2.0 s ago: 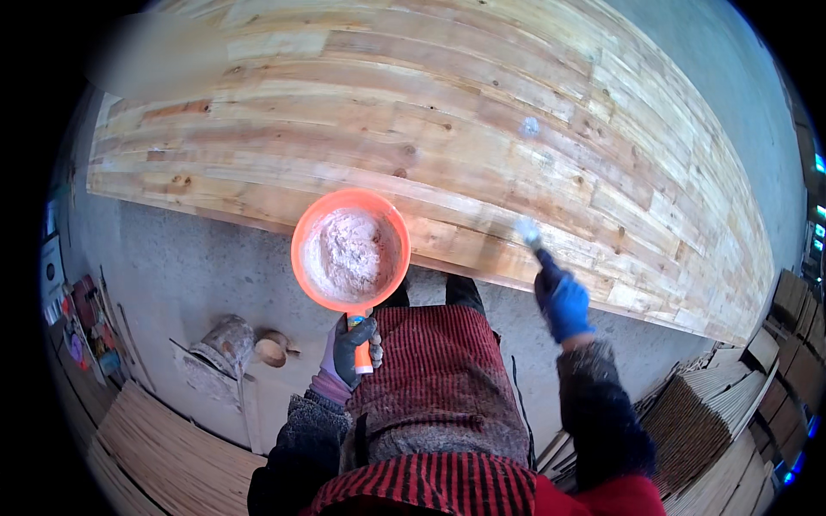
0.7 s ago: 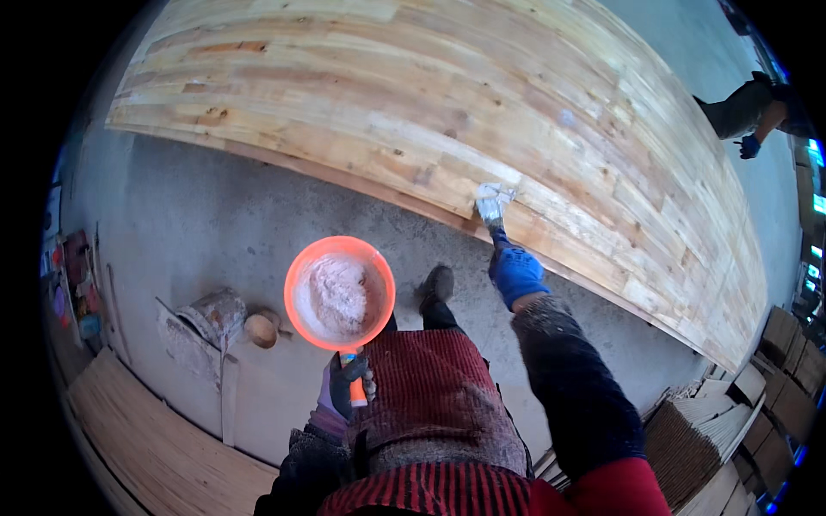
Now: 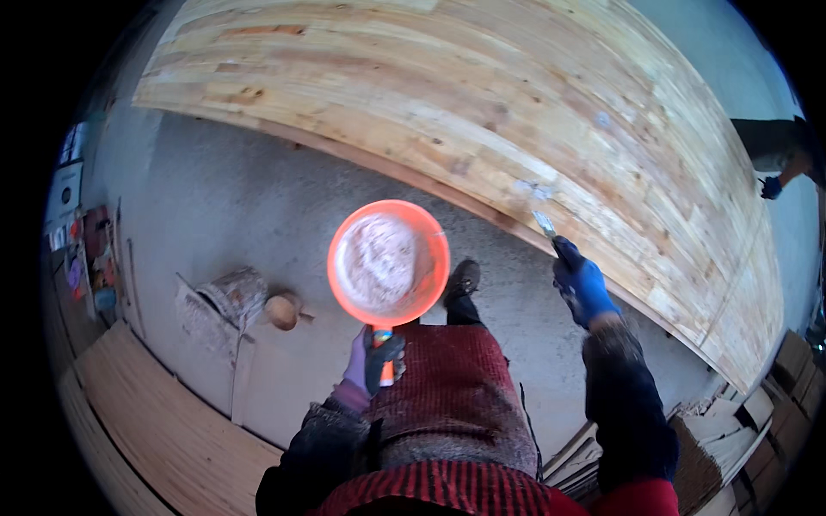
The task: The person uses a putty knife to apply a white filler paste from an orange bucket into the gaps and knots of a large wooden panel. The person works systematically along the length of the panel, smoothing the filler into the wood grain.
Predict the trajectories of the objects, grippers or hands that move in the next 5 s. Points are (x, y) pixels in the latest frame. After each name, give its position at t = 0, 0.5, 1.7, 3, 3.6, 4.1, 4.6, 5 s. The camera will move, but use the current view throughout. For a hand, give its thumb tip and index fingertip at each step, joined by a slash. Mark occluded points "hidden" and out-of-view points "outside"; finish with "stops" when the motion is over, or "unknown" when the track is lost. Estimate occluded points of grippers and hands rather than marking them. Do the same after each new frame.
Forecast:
orange handled bucket of filler: (387, 264) (419, 261) (386, 270) (384, 266) (391, 270) (388, 277) (402, 278) (389, 280)
metal putty knife: (552, 236) (445, 268) (552, 202) (548, 206) (561, 226) (585, 235) (613, 259) (592, 235)
left hand: (398, 341)/(393, 334) (423, 342)/(416, 323) (397, 343)/(392, 336) (391, 338)/(387, 331) (398, 341)/(394, 339) (401, 349)/(398, 342) (416, 349)/(414, 347) (407, 349)/(403, 347)
right hand: (555, 262)/(554, 247) (462, 290)/(451, 273) (555, 232)/(557, 202) (549, 236)/(553, 214) (558, 253)/(563, 235) (598, 264)/(590, 247) (621, 277)/(615, 256) (604, 256)/(595, 238)

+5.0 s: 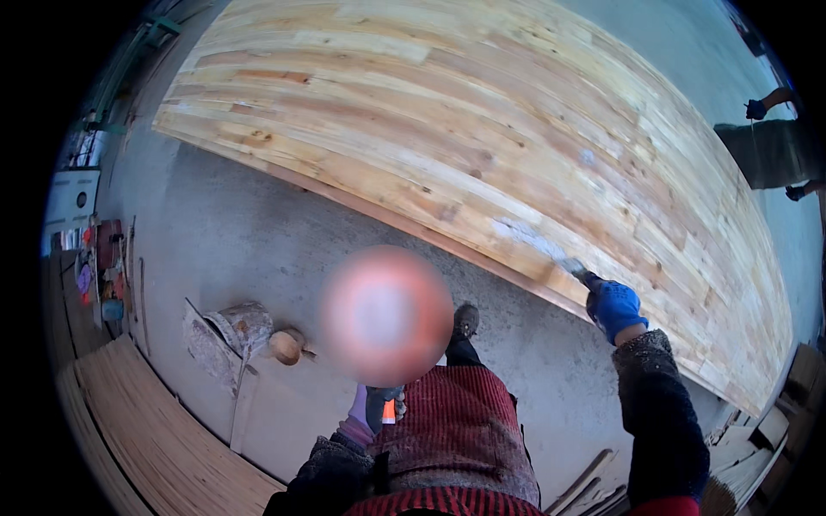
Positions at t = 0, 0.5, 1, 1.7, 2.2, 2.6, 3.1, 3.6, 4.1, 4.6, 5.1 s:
orange handled bucket of filler: (386, 317) (330, 287) (279, 272) (339, 255) (323, 263) (289, 286) (566, 266) (630, 290) (638, 286) (631, 287) (629, 288)
metal putty knife: (585, 276) (598, 278) (500, 285) (570, 305) (587, 295) (565, 264) (707, 292) (704, 276) (725, 264) (713, 270) (714, 271)
left hand: (399, 383)/(396, 381) (340, 357)/(339, 353) (281, 332)/(284, 331) (329, 313)/(331, 313) (325, 320)/(332, 323) (312, 339)/(316, 336) (560, 340)/(550, 332) (631, 346)/(623, 339) (642, 342)/(631, 336) (634, 342)/(624, 337) (641, 341)/(630, 340)
right hand: (596, 296)/(587, 279) (603, 302)/(604, 289) (501, 312)/(504, 292) (563, 333)/(572, 307) (583, 320)/(589, 297) (559, 292)/(570, 268) (702, 306)/(707, 296) (704, 288)/(703, 276) (727, 274)/(724, 268) (716, 282)/(710, 273) (716, 287)/(712, 276)

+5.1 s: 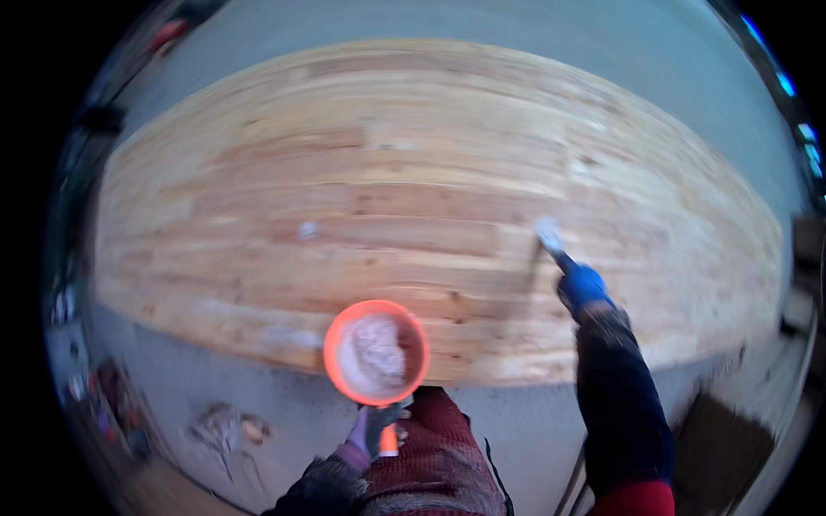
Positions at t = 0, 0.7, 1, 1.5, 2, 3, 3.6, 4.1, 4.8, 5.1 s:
orange handled bucket of filler: (376, 355) (239, 425) (208, 438) (180, 445) (142, 421) (96, 358) (97, 349) (93, 346) (87, 331) (87, 332)
metal putty knife: (559, 254) (389, 320) (271, 333) (177, 316) (120, 302) (104, 287) (98, 284) (103, 298) (103, 300) (107, 304)
left hand: (401, 411)/(399, 407) (270, 455)/(275, 454) (228, 455)/(233, 456) (190, 449)/(194, 450) (147, 422)/(150, 423) (98, 367)/(100, 368) (98, 359)/(101, 361) (96, 357)/(98, 359) (90, 343)/(91, 346) (89, 343)/(91, 346)
right hand: (568, 276)/(560, 261) (404, 345)/(397, 319) (281, 360)/(278, 336) (182, 334)/(179, 315) (123, 317)/(123, 305) (104, 298)/(105, 287) (97, 293)/(100, 284) (102, 307)/(105, 300) (103, 312)/(104, 303) (107, 315)/(108, 308)

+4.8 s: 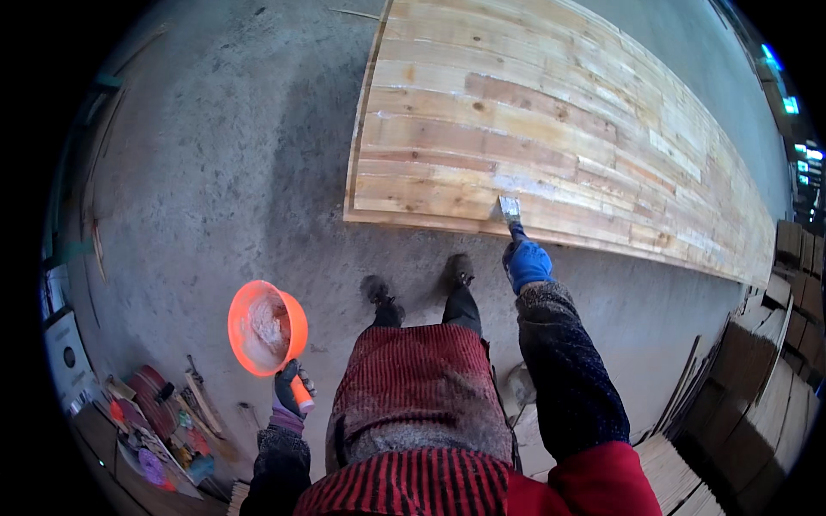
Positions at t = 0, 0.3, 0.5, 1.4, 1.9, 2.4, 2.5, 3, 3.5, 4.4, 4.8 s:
orange handled bucket of filler: (267, 330) (256, 334) (254, 326) (218, 166) (237, 57) (286, 11) outside outside outside outside outside
metal putty knife: (515, 223) (498, 235) (502, 236) (483, 143) (245, 41) outside outside outside (411, 12) (413, 1) outside
left hand: (292, 364)/(295, 369) (279, 364)/(281, 369) (276, 357)/(278, 363) (237, 210)/(239, 212) (212, 104)/(216, 98) (247, 46)/(254, 45) (261, 25)/(268, 22) outside outside outside outside
right hand: (512, 252)/(513, 231) (493, 260)/(497, 243) (499, 263)/(504, 243) (477, 173)/(487, 158) (231, 53)/(248, 50) outside outside outside (393, 16)/(409, 17) (404, 0)/(410, 6) outside

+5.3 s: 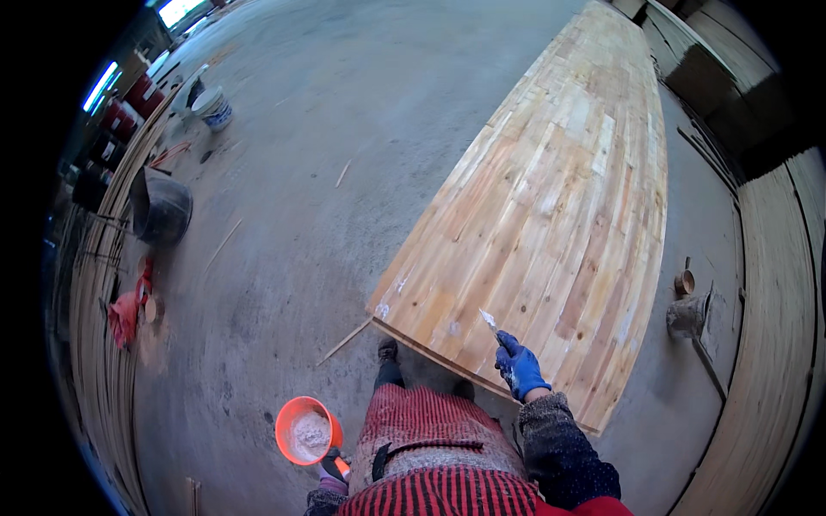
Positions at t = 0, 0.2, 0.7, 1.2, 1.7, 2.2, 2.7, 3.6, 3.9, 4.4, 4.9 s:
orange handled bucket of filler: (308, 432) (291, 390) (298, 291) (266, 246) (270, 161) (329, 75) outside (516, 7) (515, 6) stops
metal putty knife: (498, 332) (482, 319) (492, 346) (474, 301) (453, 172) (514, 44) (551, 40) (554, 47) (559, 45) (557, 41) (565, 46)
left hand: (332, 446)/(335, 449) (318, 408)/(320, 412) (309, 325)/(310, 330) (275, 276)/(276, 281) (276, 176)/(277, 180) (340, 85)/(339, 89) (459, 4)/(458, 5) (507, 4)/(506, 5) stops
right hand: (501, 351)/(500, 336) (489, 341)/(492, 326) (485, 369)/(494, 355) (463, 321)/(473, 311) (437, 179)/(452, 176) (506, 49)/(514, 49) (545, 39)/(553, 41) (542, 41)/(551, 47) (550, 41)/(556, 45) (553, 38)/(556, 42) (563, 44)/(566, 48)

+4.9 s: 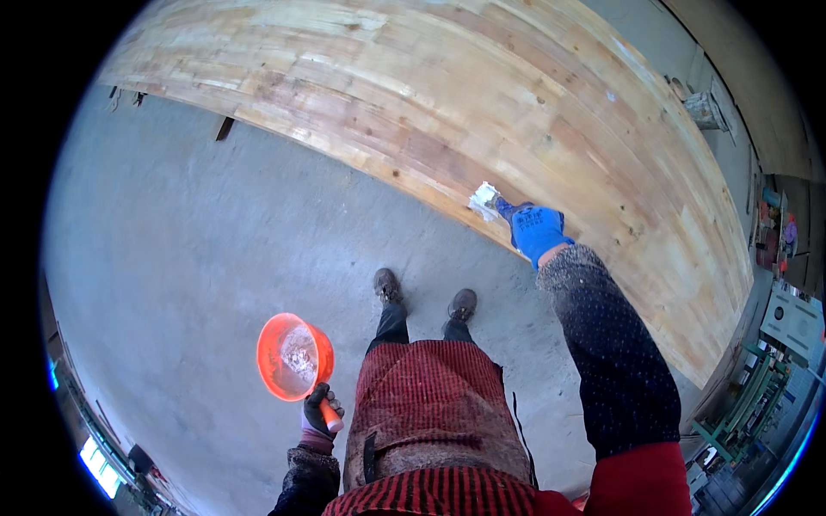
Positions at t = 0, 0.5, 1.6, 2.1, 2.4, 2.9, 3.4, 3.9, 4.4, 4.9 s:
orange handled bucket of filler: (294, 359) (308, 364) (288, 348) (337, 390) (439, 395) (578, 399) (448, 473) (322, 448) (233, 409) (106, 269)
metal putty knife: (498, 204) (546, 235) (528, 260) (595, 255) (640, 299) (643, 363) (641, 355) (446, 280) (165, 130) (147, 70)
left hand: (320, 386)/(323, 388) (336, 390)/(337, 393) (324, 380)/(326, 380) (387, 404)/(387, 401) (480, 422)/(473, 418) (578, 431)/(572, 423) (481, 467)/(484, 468) (356, 447)/(360, 446) (240, 384)/(245, 385) (114, 261)/(116, 263)
right hand: (523, 226)/(508, 205) (562, 249)/(548, 231) (540, 280)/(532, 265) (603, 274)/(606, 272) (643, 321)/(643, 317) (635, 387)/(639, 373) (645, 370)/(639, 356) (468, 321)/(458, 285) (170, 144)/(171, 130) (145, 83)/(151, 71)

